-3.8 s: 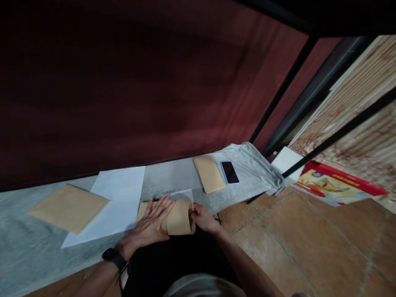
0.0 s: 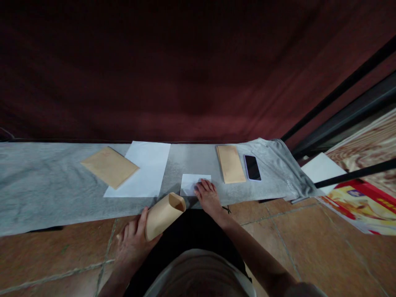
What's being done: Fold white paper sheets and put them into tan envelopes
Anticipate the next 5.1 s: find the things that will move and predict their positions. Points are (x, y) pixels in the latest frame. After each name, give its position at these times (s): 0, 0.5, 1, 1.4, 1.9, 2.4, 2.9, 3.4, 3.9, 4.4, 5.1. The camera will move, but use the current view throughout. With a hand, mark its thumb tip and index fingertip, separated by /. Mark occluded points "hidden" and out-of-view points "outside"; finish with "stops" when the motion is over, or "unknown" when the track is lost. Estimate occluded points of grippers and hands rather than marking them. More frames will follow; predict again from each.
tan envelope: (155, 219) (152, 220) (154, 219) (158, 218) (158, 219) (157, 218) (158, 222) (167, 217) (170, 216) (172, 216) (177, 199)
folded white paper: (196, 185) (195, 185) (197, 182) (201, 169) (194, 185) (200, 174) (195, 199) (192, 200) (193, 202) (194, 202) hidden
left hand: (156, 230)/(145, 209) (153, 229)/(140, 209) (154, 230)/(142, 211) (157, 229)/(145, 210) (156, 232)/(146, 210) (158, 232)/(147, 209) (161, 233)/(149, 209) (171, 230)/(160, 204) (173, 229)/(166, 203) (176, 227)/(169, 202) (174, 214)/(157, 194)
right hand: (196, 193)/(197, 184) (203, 188)/(212, 179) (210, 180)/(207, 182) (205, 179)/(201, 172) (203, 182)/(208, 172) (210, 177)/(208, 178) (209, 193)/(210, 199) (194, 205)/(191, 211) (193, 209)/(193, 217) (194, 209)/(193, 213) (202, 200)/(200, 200)

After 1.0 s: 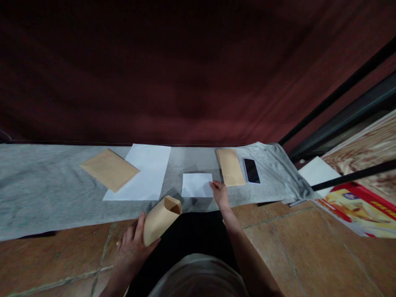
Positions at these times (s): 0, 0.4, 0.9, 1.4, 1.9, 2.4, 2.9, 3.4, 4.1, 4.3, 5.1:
tan envelope: (155, 223) (158, 221) (158, 223) (157, 222) (158, 225) (168, 220) (171, 220) (173, 220) (178, 202) (187, 181) (196, 181)
folded white paper: (197, 185) (202, 172) (195, 188) (201, 177) (197, 201) (193, 203) (194, 205) (194, 205) hidden hidden hidden
left hand: (154, 234)/(142, 215) (157, 233)/(145, 213) (156, 236)/(146, 214) (158, 236)/(147, 213) (161, 237)/(149, 212) (171, 234)/(161, 207) (174, 232)/(167, 206) (176, 231)/(170, 205) (176, 217)/(159, 196) (170, 204)/(155, 193) (193, 193)/(188, 188)
right hand: (211, 183)/(208, 185) (206, 182)/(203, 175) (203, 185)/(209, 175) (211, 180)/(208, 181) (210, 196)/(210, 203) (195, 208)/(192, 215) (194, 212)/(194, 220) (195, 212)/(194, 216) (203, 202)/(201, 203) (207, 199)/(206, 193) (208, 196)/(208, 185)

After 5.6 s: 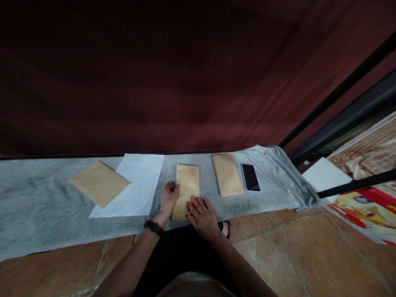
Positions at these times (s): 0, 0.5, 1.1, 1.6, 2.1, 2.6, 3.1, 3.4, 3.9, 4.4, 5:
left hand: (180, 186)/(177, 184) (177, 176)/(177, 177) (196, 183)/(199, 173) (191, 209)/(196, 195) (186, 218)/(193, 207) (182, 216)/(192, 210) (185, 217)/(190, 211) (184, 217)/(190, 211) (185, 216)/(191, 212) (193, 187)/(196, 178) (181, 213)/(186, 204)
right hand: (188, 217)/(187, 203) (188, 217)/(186, 204) (190, 216)/(186, 206) (200, 205)/(193, 204) (187, 186)/(185, 176) (187, 197)/(182, 189) (191, 195)/(187, 185) (190, 184)/(190, 173) (192, 207)/(188, 196) (195, 222)/(190, 210) (196, 211)/(193, 209)

